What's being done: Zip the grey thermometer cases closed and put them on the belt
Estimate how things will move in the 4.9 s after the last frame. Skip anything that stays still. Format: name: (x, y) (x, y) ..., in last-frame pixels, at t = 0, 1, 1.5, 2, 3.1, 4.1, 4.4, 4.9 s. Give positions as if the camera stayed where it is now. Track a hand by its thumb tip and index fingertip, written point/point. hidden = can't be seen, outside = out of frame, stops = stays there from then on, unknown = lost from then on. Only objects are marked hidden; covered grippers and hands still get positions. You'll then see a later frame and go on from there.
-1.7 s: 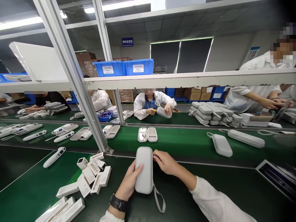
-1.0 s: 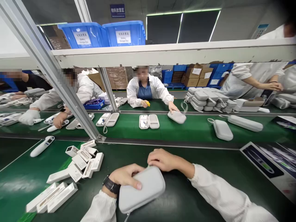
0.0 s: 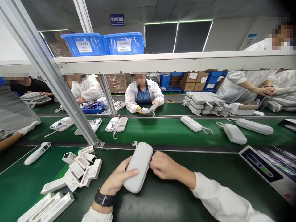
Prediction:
grey zip case with wrist strap: (138, 166) (160, 193) (165, 127) (212, 132) stops
grey zip case with wrist strap: (117, 124) (117, 124) (117, 124) (133, 122) (111, 164) (145, 176) (146, 197) (149, 189)
left hand: (139, 169)/(141, 157) (143, 201)/(154, 182) (149, 168)/(149, 161) (150, 168)/(148, 161) (122, 153)/(117, 149) (142, 164)/(140, 159) (144, 186)/(147, 171) (143, 181)/(145, 166)
right hand: (152, 167)/(154, 171) (161, 167)/(154, 174) (164, 132)/(165, 127) (140, 133)/(139, 133) (132, 167)/(133, 167) (148, 153)/(146, 156) (152, 155)/(151, 159) (159, 164)/(160, 170)

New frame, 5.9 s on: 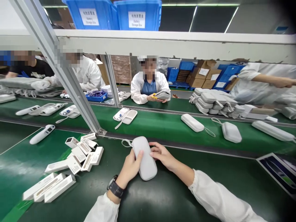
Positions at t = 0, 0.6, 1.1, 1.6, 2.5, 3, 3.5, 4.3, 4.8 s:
grey zip case with wrist strap: (144, 158) (251, 144) stops
grey zip case with wrist strap: (125, 115) (125, 115) (127, 130) (119, 150) (123, 147) (120, 149) (142, 166) (144, 172) (147, 176)
left hand: (143, 151)/(142, 147) (149, 157)/(149, 156) (137, 146)/(131, 140) (125, 146)/(121, 139) (127, 144)/(124, 140) (123, 143)/(118, 140) (141, 157)/(139, 152) (145, 162)/(145, 153) (145, 156)/(147, 154)
right hand: (151, 153)/(148, 145) (151, 122)/(152, 115) (124, 132)/(123, 131) (133, 146)/(134, 132) (135, 158)/(135, 159) (141, 153)/(142, 156) (149, 150)/(149, 153) (155, 155)/(156, 159) (157, 156)/(158, 160)

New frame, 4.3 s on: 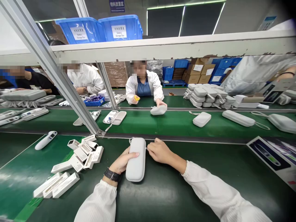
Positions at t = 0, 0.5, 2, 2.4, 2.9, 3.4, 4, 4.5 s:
grey zip case with wrist strap: (136, 159) (138, 161) (139, 130) (208, 117) stops
grey zip case with wrist strap: (86, 118) (86, 118) (86, 118) (86, 118) (91, 112) (72, 147) (114, 149) (117, 145)
left hand: (140, 154)/(141, 147) (139, 149)/(142, 147) (135, 143)/(137, 142) (137, 143)/(139, 147) (119, 139)/(125, 140) (117, 139)/(126, 136) (130, 143)/(127, 138) (126, 141)/(124, 139)
right hand: (150, 148)/(151, 152) (151, 148)/(153, 152) (146, 133)/(147, 132) (140, 120)/(142, 115) (117, 123)/(118, 124) (138, 153)/(135, 150) (134, 159)/(135, 160) (130, 155)/(129, 159)

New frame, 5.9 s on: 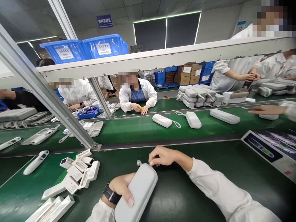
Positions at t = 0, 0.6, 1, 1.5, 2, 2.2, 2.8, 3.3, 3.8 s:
grey zip case with wrist strap: (136, 193) (140, 178) (140, 188) (139, 190) (134, 206) (138, 195) (139, 212) (134, 151) (150, 124)
left hand: (131, 205)/(148, 183) (138, 177)/(146, 162) (136, 189)/(149, 178) (136, 178)/(145, 176) (137, 184)/(144, 191) (140, 181)/(149, 175) (143, 221)/(149, 210) (128, 152)/(130, 149) (133, 154)/(134, 155)
right hand: (149, 164)/(150, 166) (153, 154)/(155, 159) (159, 167)/(164, 173) (152, 168)/(155, 174) (150, 173)/(156, 178) (151, 167)/(156, 171) (146, 184)/(149, 186) (138, 152)/(138, 142) (132, 128)/(132, 120)

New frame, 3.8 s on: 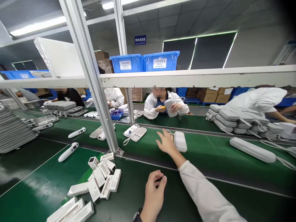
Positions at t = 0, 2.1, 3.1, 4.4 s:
grey zip case with wrist strap: (135, 132) outside (171, 216) (145, 171)
left hand: (164, 175)/(164, 176) (156, 207)/(174, 202) (156, 214)/(178, 208) (150, 171)/(145, 163)
right hand: (159, 141)/(159, 132) (185, 177)/(169, 172) (184, 178)/(170, 169) (160, 187)/(159, 198)

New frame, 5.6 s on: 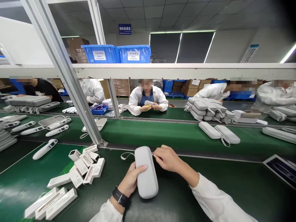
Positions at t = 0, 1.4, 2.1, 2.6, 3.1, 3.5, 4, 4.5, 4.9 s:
grey zip case with wrist strap: (146, 171) (145, 132) (200, 142) stops
grey zip case with wrist strap: (95, 125) (95, 125) (105, 117) hidden (154, 171) (145, 175) (158, 194) (159, 189) (151, 197)
left hand: (148, 165)/(147, 163) (150, 163)/(149, 168) (132, 152)/(131, 155) (139, 157)/(133, 151) (131, 152)/(131, 149) (132, 154)/(127, 150) (149, 175)/(149, 168) (154, 180)/(154, 172) (143, 194)/(150, 176)
right hand: (155, 155)/(156, 160) (156, 129)/(159, 123) (118, 132)/(118, 131) (132, 156)/(130, 147) (140, 165)/(139, 171) (152, 161)/(151, 163) (156, 160)/(154, 163) (158, 156)/(158, 160) (159, 170)/(164, 175)

